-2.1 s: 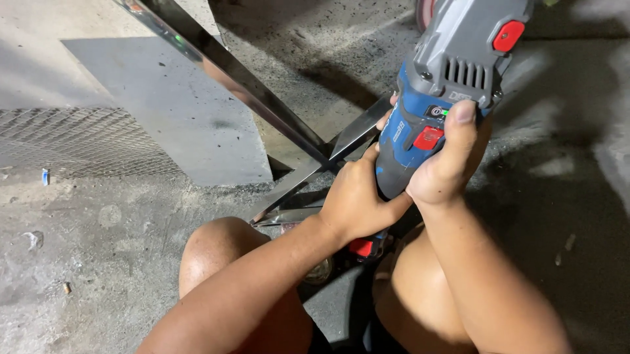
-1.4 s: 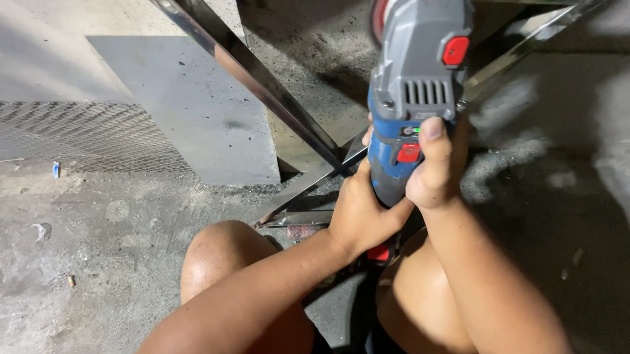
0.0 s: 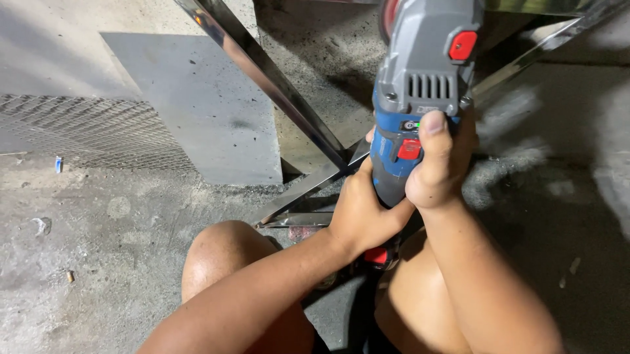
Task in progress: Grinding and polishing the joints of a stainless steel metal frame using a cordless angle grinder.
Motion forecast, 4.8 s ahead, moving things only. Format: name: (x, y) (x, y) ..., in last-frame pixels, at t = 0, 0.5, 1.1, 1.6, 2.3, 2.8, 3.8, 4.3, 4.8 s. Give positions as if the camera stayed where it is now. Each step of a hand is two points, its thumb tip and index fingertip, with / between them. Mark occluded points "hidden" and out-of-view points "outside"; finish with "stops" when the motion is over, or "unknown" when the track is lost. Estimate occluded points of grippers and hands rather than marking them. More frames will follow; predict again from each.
blue and gray cordless angle grinder: (411, 125) (406, 125) (439, 132) (413, 134) (447, 136) (439, 130) (422, 126) (402, 126) (418, 127)
left hand: (417, 194)/(394, 171) (421, 190)/(394, 169) (429, 203)/(405, 178) (430, 196)/(401, 175) (427, 207)/(403, 174) (420, 209)/(401, 174) (419, 205)/(398, 178) (420, 194)/(395, 174) (423, 200)/(400, 179)
right hand: (433, 119)/(424, 81) (422, 117)/(419, 66) (464, 126)/(462, 84) (431, 129)/(432, 80) (483, 130)/(444, 101) (468, 123)/(449, 93) (446, 118)/(438, 80) (422, 116)/(418, 66) (439, 120)/(434, 77)

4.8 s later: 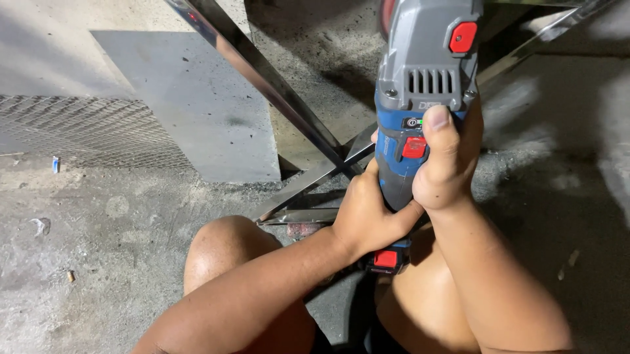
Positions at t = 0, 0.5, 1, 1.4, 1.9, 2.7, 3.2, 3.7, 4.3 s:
blue and gray cordless angle grinder: (414, 123) (418, 124) (414, 127) (441, 125) (435, 124) (428, 127) (429, 125) (435, 126) (400, 118)
right hand: (435, 115)/(430, 71) (442, 116)/(435, 77) (436, 118)/(421, 84) (473, 116)/(449, 83) (469, 113)/(431, 90) (429, 134)/(439, 79) (446, 138)/(435, 85) (432, 125)/(446, 83) (405, 106)/(413, 56)

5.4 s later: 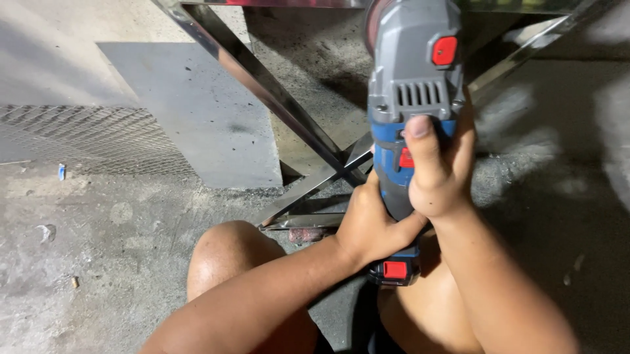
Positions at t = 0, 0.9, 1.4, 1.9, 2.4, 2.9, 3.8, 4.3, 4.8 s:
blue and gray cordless angle grinder: (411, 136) (406, 137) (391, 135) (407, 141) (393, 140) (404, 141) (405, 139) (411, 141) (400, 137)
right hand: (407, 116)/(428, 66) (403, 123)/(426, 71) (387, 122)/(397, 79) (405, 127)/(420, 78) (390, 126)/(396, 87) (401, 126)/(414, 82) (409, 127)/(408, 94) (410, 127)/(423, 88) (392, 121)/(410, 74)

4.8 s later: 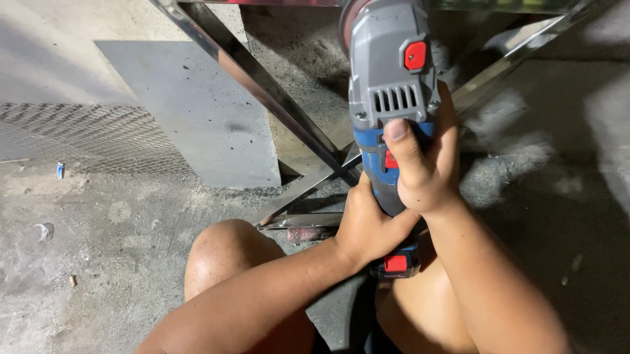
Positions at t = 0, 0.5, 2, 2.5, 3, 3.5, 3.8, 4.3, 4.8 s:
blue and gray cordless angle grinder: (393, 138) (414, 142) (442, 134) (447, 125) (423, 125) (438, 124) (429, 128) (444, 139) (425, 169)
left hand: (424, 201)/(393, 181) (431, 208)/(402, 184) (428, 213)/(402, 180) (420, 207)/(403, 172) (416, 201)/(396, 167) (419, 198)/(399, 171) (420, 200)/(398, 173) (411, 210)/(386, 168) (416, 240)/(414, 196)
right hand: (384, 122)/(401, 76) (416, 127)/(428, 83) (463, 124)/(450, 91) (475, 116)/(455, 90) (437, 114)/(428, 80) (462, 115)/(437, 93) (443, 119)/(439, 83) (397, 140)/(481, 99) (394, 183)/(461, 123)

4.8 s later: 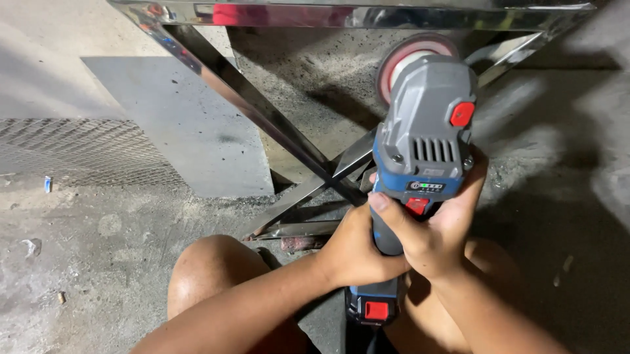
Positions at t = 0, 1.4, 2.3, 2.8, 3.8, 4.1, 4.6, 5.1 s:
blue and gray cordless angle grinder: (413, 186) (412, 167) (400, 175) (381, 174) (385, 170) (375, 172) (396, 166) (383, 173)
left hand: (406, 255)/(404, 211) (413, 241)/(405, 209) (407, 238)/(405, 205) (400, 233)/(398, 201) (400, 232)/(396, 199) (397, 229)/(392, 198) (408, 232)/(396, 203) (407, 233)/(395, 203)
right hand: (382, 201)/(446, 142) (419, 161)/(409, 128) (403, 170)/(407, 126) (383, 167)/(385, 120) (387, 164)/(388, 123) (375, 167)/(376, 119) (402, 161)/(400, 122) (386, 168)/(391, 119)

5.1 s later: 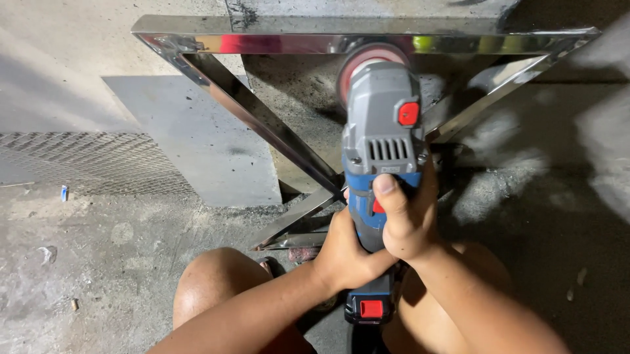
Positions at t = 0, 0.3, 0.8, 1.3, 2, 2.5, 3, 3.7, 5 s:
blue and gray cordless angle grinder: (381, 186) (392, 174) (385, 183) (381, 172) (388, 171) (379, 180) (379, 174) (387, 179) (375, 173)
left hand: (404, 244)/(393, 215) (405, 238)/(392, 210) (401, 243)/(393, 219) (401, 232)/(389, 205) (403, 237)/(388, 209) (402, 237)/(389, 212) (399, 238)/(386, 211) (399, 242)/(389, 217) (398, 231)/(386, 206)
right hand: (383, 182)/(388, 135) (397, 169)/(389, 134) (390, 179)/(387, 143) (387, 170)/(387, 133) (395, 167)/(387, 133) (381, 175)/(378, 138) (385, 171)/(380, 136) (392, 174)/(392, 139) (379, 169)/(373, 138)

